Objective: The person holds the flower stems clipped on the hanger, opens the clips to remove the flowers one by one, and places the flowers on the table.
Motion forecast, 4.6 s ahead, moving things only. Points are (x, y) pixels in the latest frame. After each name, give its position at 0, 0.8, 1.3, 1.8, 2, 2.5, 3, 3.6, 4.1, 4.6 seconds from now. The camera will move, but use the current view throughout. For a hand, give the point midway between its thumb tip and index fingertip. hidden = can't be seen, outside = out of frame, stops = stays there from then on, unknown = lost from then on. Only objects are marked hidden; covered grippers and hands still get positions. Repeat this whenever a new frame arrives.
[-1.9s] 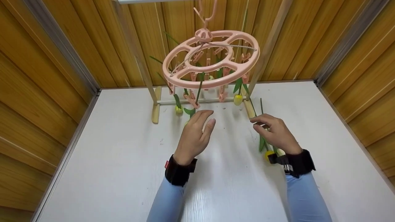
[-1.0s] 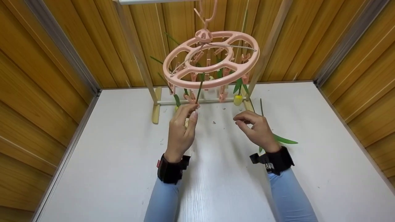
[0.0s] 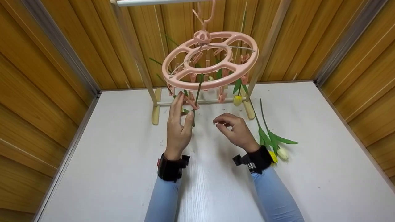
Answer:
left hand: (191, 104) (196, 107) (197, 107) (200, 109) (201, 109) (200, 108) stops
right hand: (218, 125) (209, 124) (207, 118) (208, 119) (207, 122) stops

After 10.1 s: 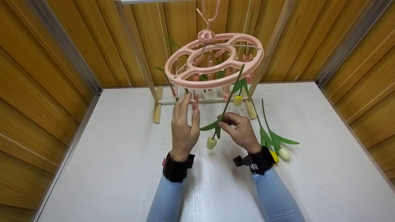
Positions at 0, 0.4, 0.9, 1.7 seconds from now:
white tulip: (222, 117) (229, 116) (239, 116) (246, 119)
left hand: (197, 103) (202, 106) (209, 112) (221, 119)
right hand: (222, 123) (228, 122) (238, 122) (246, 124)

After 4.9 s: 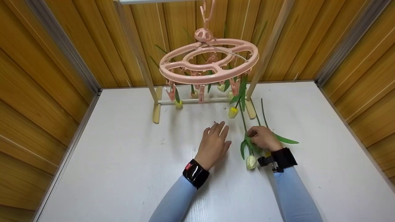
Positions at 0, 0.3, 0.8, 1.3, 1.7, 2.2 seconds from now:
left hand: (232, 136) (232, 136) (230, 135) (227, 132) (223, 126) (211, 114)
right hand: (253, 140) (251, 140) (251, 142) (251, 138) (249, 133) (245, 126)

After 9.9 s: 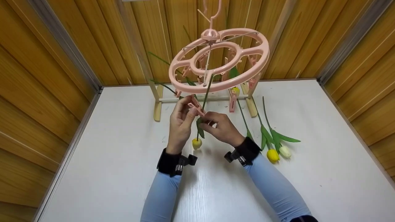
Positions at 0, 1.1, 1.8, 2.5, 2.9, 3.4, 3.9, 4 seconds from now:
yellow tulip: (201, 117) (203, 117) (203, 116) (203, 116) (205, 116) (206, 116) (210, 117) (212, 117)
left hand: (198, 104) (197, 106) (196, 106) (195, 107) (195, 107) (196, 107) (191, 103) (190, 103)
right hand: (202, 127) (205, 123) (205, 122) (206, 122) (207, 122) (209, 123) (213, 124) (215, 124)

